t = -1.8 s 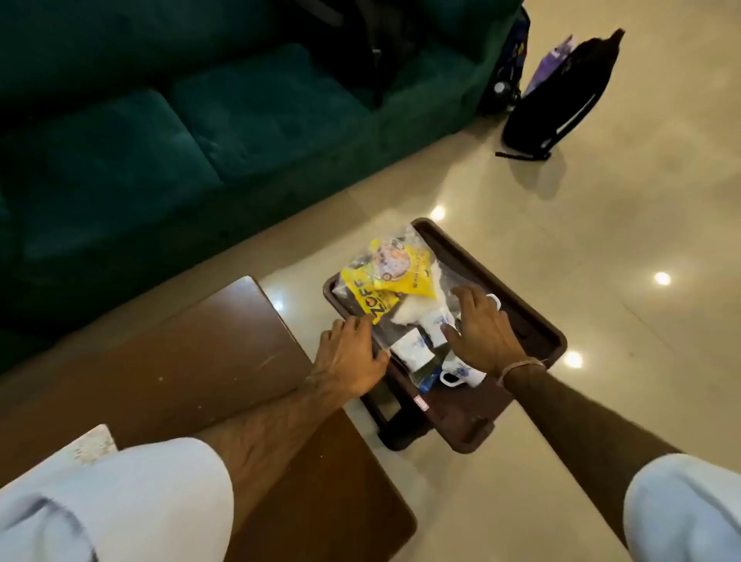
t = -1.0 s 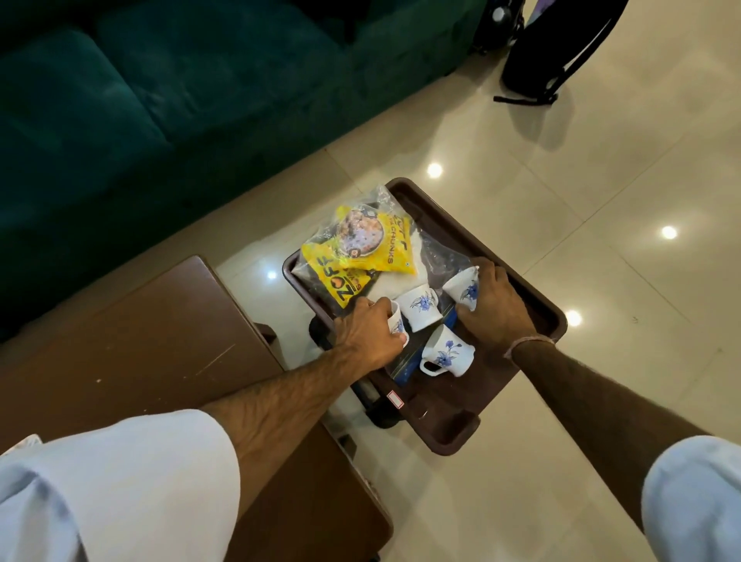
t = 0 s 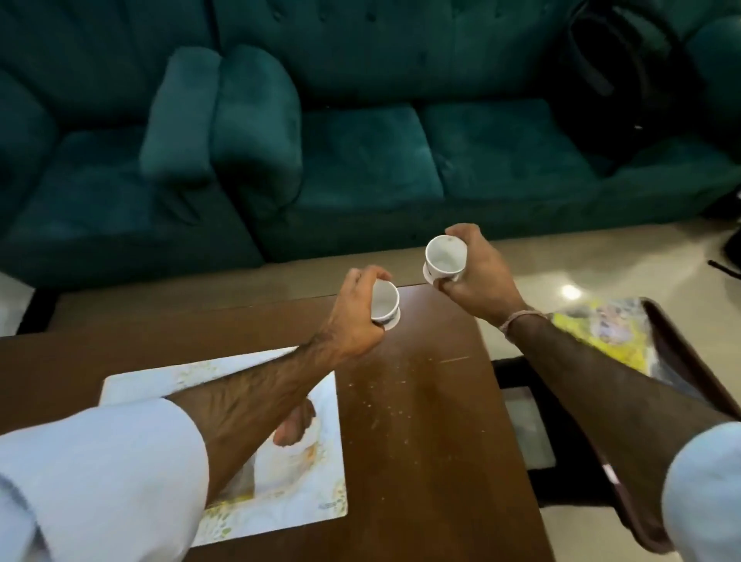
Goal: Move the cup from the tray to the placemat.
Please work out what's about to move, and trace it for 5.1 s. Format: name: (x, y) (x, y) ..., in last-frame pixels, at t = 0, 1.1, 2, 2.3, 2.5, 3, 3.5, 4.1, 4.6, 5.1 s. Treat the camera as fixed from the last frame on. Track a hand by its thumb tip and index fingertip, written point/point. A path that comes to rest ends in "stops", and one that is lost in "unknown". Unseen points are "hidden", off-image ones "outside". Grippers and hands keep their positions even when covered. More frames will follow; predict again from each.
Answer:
white cup with blue flowers: (384, 304) (184, 466) (187, 472) stops
white cup with blue flowers: (445, 258) (198, 414) (196, 427) (202, 443) stops
left hand: (383, 326)/(387, 280) (189, 485)/(193, 439) (188, 492)/(164, 435) (144, 490)/(134, 416) (125, 430)/(100, 372) (186, 317)/(161, 249) (432, 297)/(415, 236) (619, 393)/(608, 346) (657, 414)/(629, 387) (659, 417)/(636, 393)
right hand: (436, 279)/(449, 236) (214, 436)/(187, 401) (220, 445)/(172, 409) (200, 428)/(170, 385) (168, 389)/(151, 346) (200, 281)/(203, 232) (458, 272)/(468, 232) (660, 381)/(669, 352) (650, 467)/(666, 431) (662, 469)/(677, 437)

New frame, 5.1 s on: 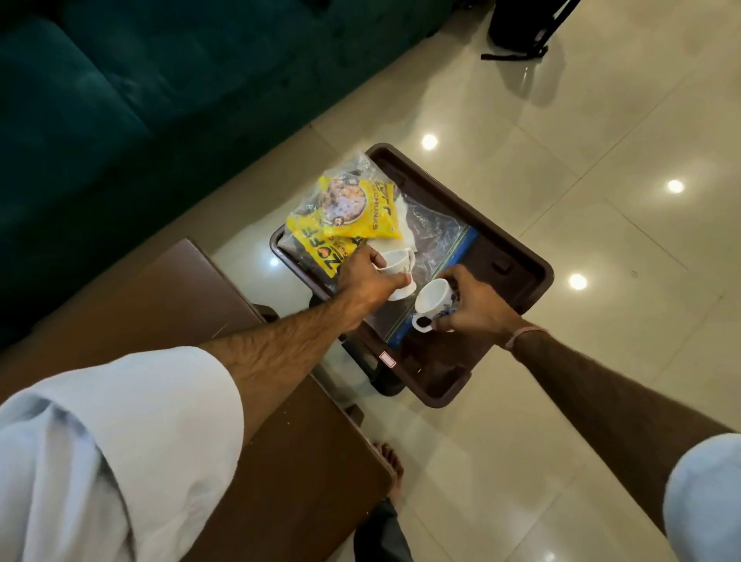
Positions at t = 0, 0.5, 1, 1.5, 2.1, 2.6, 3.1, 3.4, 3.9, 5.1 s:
white cup with blue flowers: (396, 272) (256, 301) (46, 446) outside outside outside outside outside outside hidden
white cup with blue flowers: (434, 302) (307, 329) (55, 466) outside outside outside outside outside outside hidden
left hand: (411, 276)/(383, 265) (275, 324)/(261, 275) (76, 467)/(55, 413) outside outside outside outside outside outside unknown
right hand: (431, 324)/(439, 281) (331, 345)/(316, 297) (145, 461)/(112, 409) outside outside outside outside outside outside unknown

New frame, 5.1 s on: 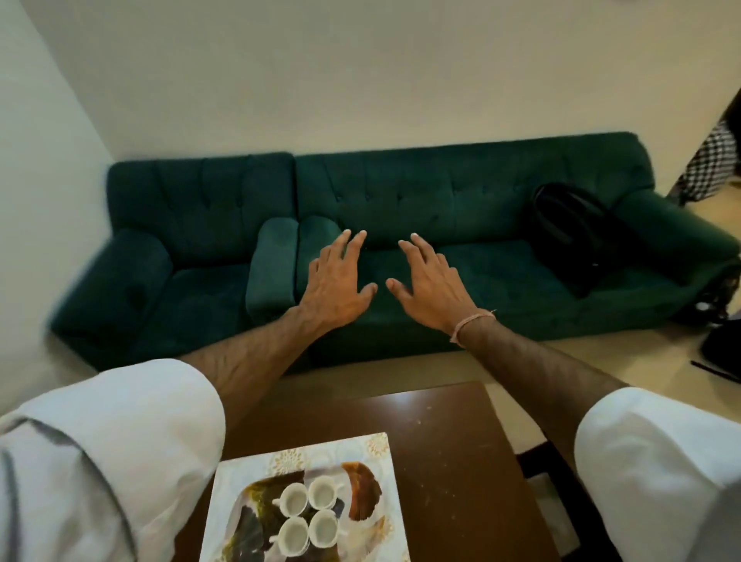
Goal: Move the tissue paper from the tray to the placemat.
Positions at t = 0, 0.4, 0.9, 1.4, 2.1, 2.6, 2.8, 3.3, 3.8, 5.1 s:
white tissue paper: hidden (615, 461) (615, 461) (615, 461) (615, 461) (615, 461) (615, 461) (615, 461) (638, 471) (665, 384)
clear zip bag with blue seal: (605, 460) (605, 460) (605, 460) (605, 460) (605, 460) (603, 457) (603, 458) (612, 449) (615, 444) (607, 451)
left hand: (375, 285)/(359, 230) (491, 222)/(484, 151) (651, 278)/(653, 215) (716, 402)/(714, 355) (673, 515)/(658, 491) (647, 514)/(638, 503) (667, 523)/(641, 493) (667, 485)/(656, 480) (658, 465)/(650, 462) (655, 396)/(649, 390)
right hand: (389, 280)/(403, 240) (515, 206)/(536, 162) (690, 267)/(714, 236) outside (702, 514)/(715, 501) (684, 528)/(678, 520) (684, 535)/(671, 508) (656, 482)/(655, 474) (641, 469)/(637, 466) (667, 372)/(651, 368)

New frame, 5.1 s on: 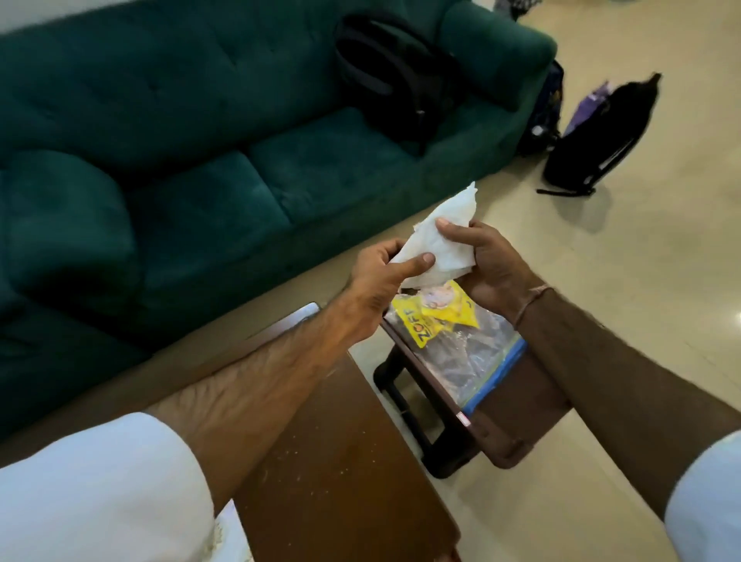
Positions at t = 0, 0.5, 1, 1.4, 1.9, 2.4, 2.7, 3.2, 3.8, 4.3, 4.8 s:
white tissue paper: (441, 241) (188, 331) (99, 506) outside outside outside outside outside outside outside hidden
left hand: (431, 263)/(426, 257) (190, 345)/(200, 346) (107, 529)/(123, 531) outside outside outside outside outside/(167, 559) (139, 486)/(129, 465) (21, 306)/outside (159, 52)/outside
right hand: (437, 224)/(425, 225) (208, 294)/(216, 305) (136, 453)/(142, 453) (153, 511)/(166, 517) (169, 512)/(183, 503) (163, 520)/(178, 501) (161, 524)/(176, 499) (164, 537)/(192, 495) (150, 467)/(168, 433) (71, 275)/(95, 231) (234, 23)/outside

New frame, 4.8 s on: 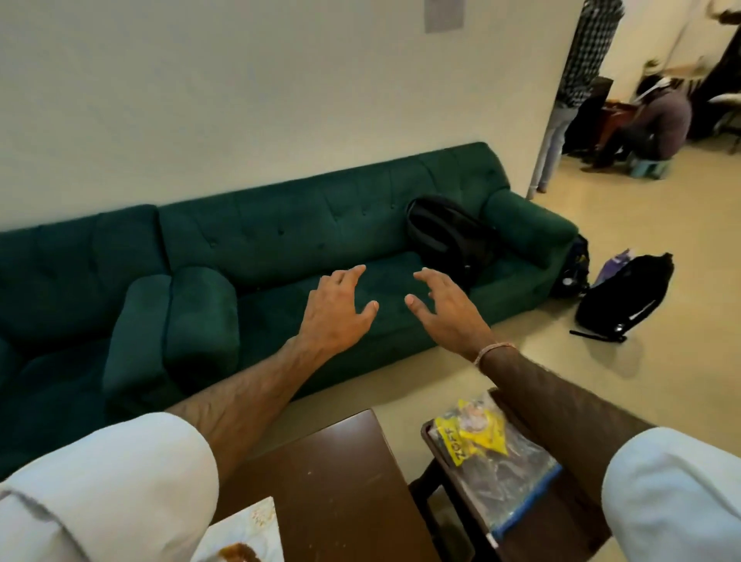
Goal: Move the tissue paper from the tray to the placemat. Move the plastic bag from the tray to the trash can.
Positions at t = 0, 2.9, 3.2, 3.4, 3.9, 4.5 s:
clear zip bag with blue seal: (492, 458) (498, 470) (486, 456) (473, 447) (467, 446) (464, 432)
yellow snack packets: (469, 431) hidden (499, 454) (527, 472) (549, 487) (545, 494)
left hand: (376, 302)/(360, 263) (452, 432)/(457, 431) (438, 416)/(446, 416) (430, 412)/(437, 410) (426, 419)/(415, 429) (447, 440)/(448, 434)

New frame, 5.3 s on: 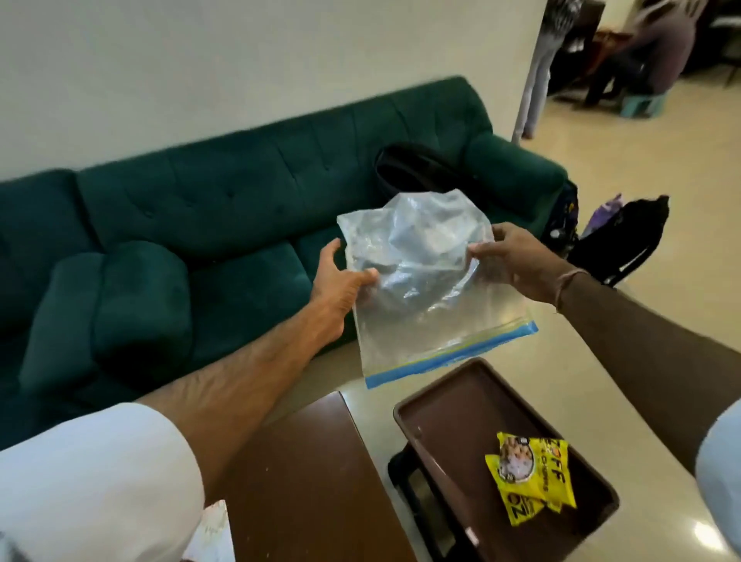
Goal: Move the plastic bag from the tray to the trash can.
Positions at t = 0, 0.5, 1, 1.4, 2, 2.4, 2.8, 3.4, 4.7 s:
clear zip bag with blue seal: (431, 284) (367, 173) (96, 130) outside hidden hidden hidden hidden outside
left hand: (376, 276)/(344, 241) (251, 129)/(257, 136) (54, 19)/outside unknown
right hand: (468, 251)/(473, 241) (409, 126)/(398, 86) outside unknown

